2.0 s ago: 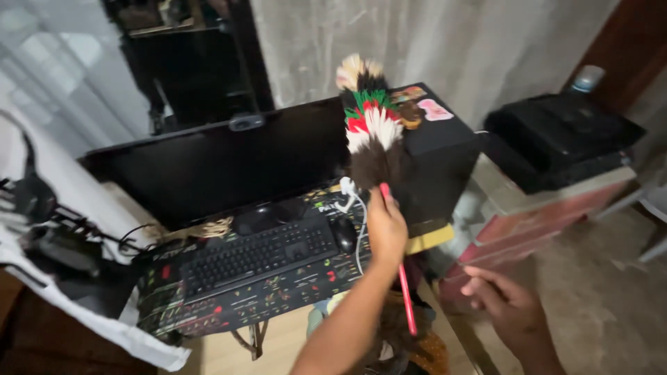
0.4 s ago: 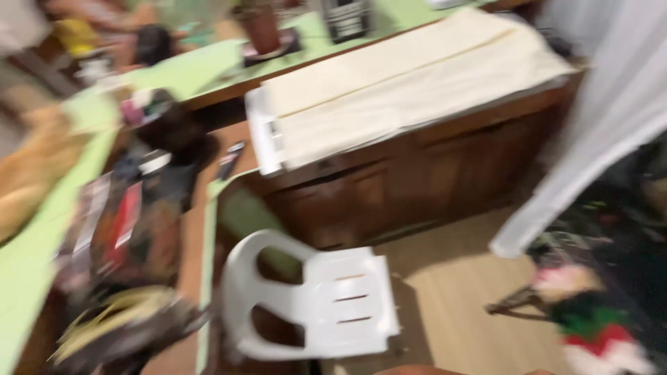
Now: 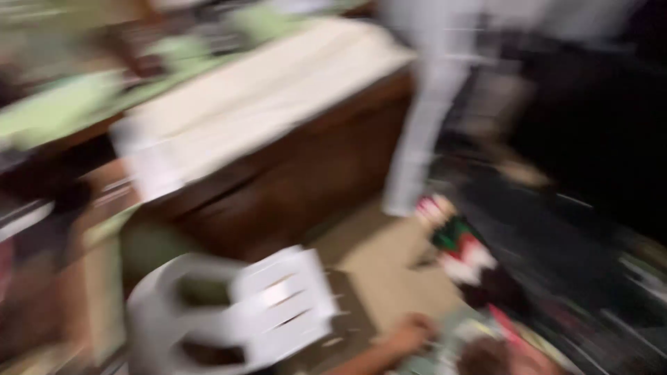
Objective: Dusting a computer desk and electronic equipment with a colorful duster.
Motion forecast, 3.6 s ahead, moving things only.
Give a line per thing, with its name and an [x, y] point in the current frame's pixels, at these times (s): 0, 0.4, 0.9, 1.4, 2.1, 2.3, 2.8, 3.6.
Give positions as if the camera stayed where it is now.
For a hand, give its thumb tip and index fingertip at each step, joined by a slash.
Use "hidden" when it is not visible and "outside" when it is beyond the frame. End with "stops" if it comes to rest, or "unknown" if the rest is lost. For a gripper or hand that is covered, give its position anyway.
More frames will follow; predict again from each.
multicolored yarn duster with red handle: hidden [531, 288] outside [525, 335] [563, 358] outside outside outside
left hand: [429, 322]/[435, 330] [461, 357]/[465, 358] [471, 358]/[474, 360] outside outside outside outside outside

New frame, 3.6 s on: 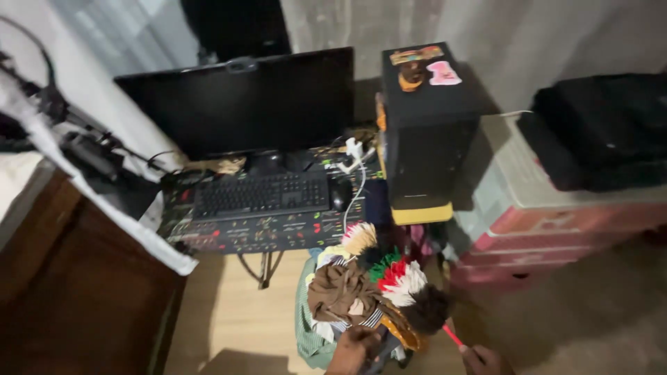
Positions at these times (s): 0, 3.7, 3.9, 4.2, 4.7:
multicolored yarn duster with red handle: [396, 278] hidden outside outside [201, 294]
left hand: [377, 335]/[378, 336] outside outside outside outside

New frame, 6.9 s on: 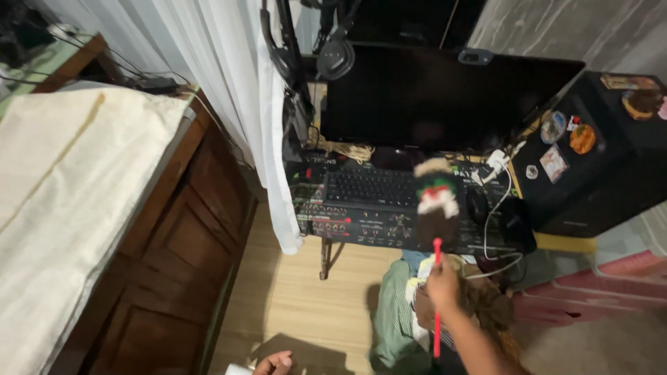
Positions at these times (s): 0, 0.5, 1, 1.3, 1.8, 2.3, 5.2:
multicolored yarn duster with red handle: [438, 201] [432, 177] [438, 187] [438, 192] [415, 208] [410, 197] hidden
black computer keyboard: [388, 189] [388, 189] [388, 189] [388, 189] [388, 189] [388, 189] [400, 171]
left hand: [291, 349]/[291, 344] [279, 347]/[279, 340] [290, 332]/[289, 329] [303, 317]/[304, 314] [358, 289]/[357, 286] [363, 275]/[361, 274] [330, 149]/[327, 169]
right hand: [437, 262]/[440, 250] [426, 214]/[423, 208] [432, 233]/[435, 225] [435, 247]/[437, 239] [400, 275]/[401, 267] [393, 314]/[393, 328] unknown

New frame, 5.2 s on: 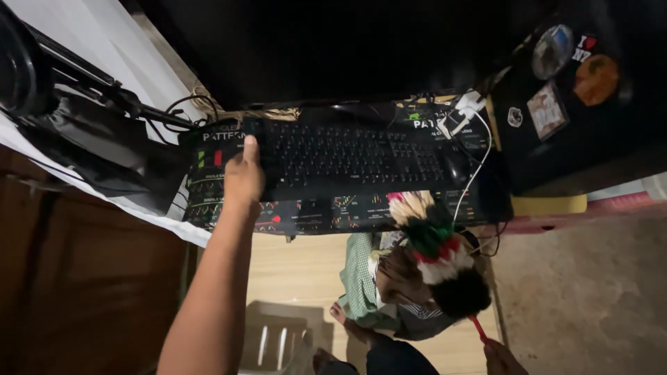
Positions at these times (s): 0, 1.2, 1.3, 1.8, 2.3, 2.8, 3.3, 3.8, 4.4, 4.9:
multicolored yarn duster with red handle: hidden [327, 217] [353, 187] [296, 201] [246, 200] [226, 225] [318, 217] [391, 220] [346, 230] [329, 322]
black computer keyboard: [349, 158] [354, 131] [351, 127] [337, 143] [328, 153] [325, 159] [334, 152] [343, 144] [346, 150] [330, 162]
left hand: [249, 140]/[257, 161] [198, 134]/[229, 139] [192, 127]/[225, 134] [175, 126]/[199, 136] [176, 137]/[189, 146] [165, 140]/[179, 147] [160, 136]/[188, 147] [151, 134]/[190, 137] [169, 151]/[205, 155] [175, 175]/[210, 176]

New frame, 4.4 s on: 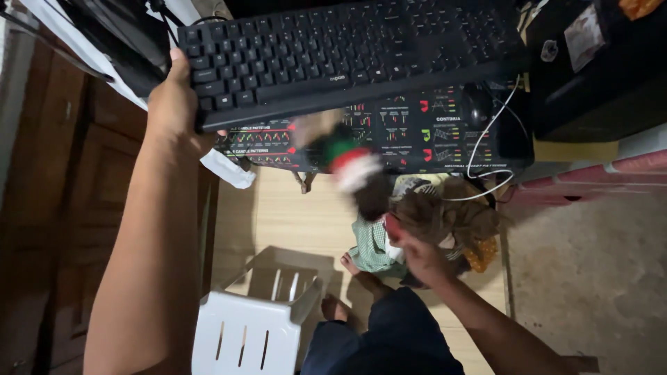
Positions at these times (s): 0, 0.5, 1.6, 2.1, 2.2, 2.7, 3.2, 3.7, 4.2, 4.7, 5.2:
multicolored yarn duster with red handle: [354, 170] [331, 254] hidden [394, 246] [375, 225] [450, 192] [410, 179] [231, 230] [370, 212] [324, 266] [393, 286]
black computer keyboard: [352, 57] [337, 77] [338, 120] [342, 115] [346, 112] [328, 113] stops
left hand: [175, 50]/[211, 62] [183, 82]/[218, 92] [240, 114]/[256, 123] [254, 105]/[251, 117] [254, 103]/[252, 114] [238, 168]/[244, 177] [195, 262]/[212, 259] [198, 294]/[217, 289] [200, 303]/[220, 298] outside unknown
right hand: [403, 247]/[400, 244] [423, 279]/[419, 267] unknown

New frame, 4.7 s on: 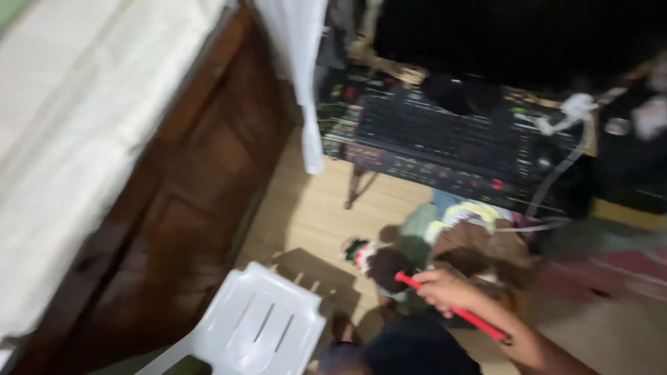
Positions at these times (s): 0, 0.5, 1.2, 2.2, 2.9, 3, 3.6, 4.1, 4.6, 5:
multicolored yarn duster with red handle: [377, 264] [434, 304] [434, 315] [398, 285] [405, 285] [403, 288] [429, 265] [417, 264] [404, 268] [406, 303]
small white plastic chair: [250, 331] [250, 331] [250, 331] [250, 331] [243, 358] [246, 345] [259, 227] [257, 221] stops
right hand: [423, 291]/[415, 280] [466, 333]/[460, 332] [472, 347]/[468, 348] [452, 294]/[446, 290] [458, 306]/[450, 296] [457, 309]/[448, 299] [489, 303]/[478, 291] [480, 289]/[471, 277] [447, 266]/[438, 259] [449, 304]/[436, 290]

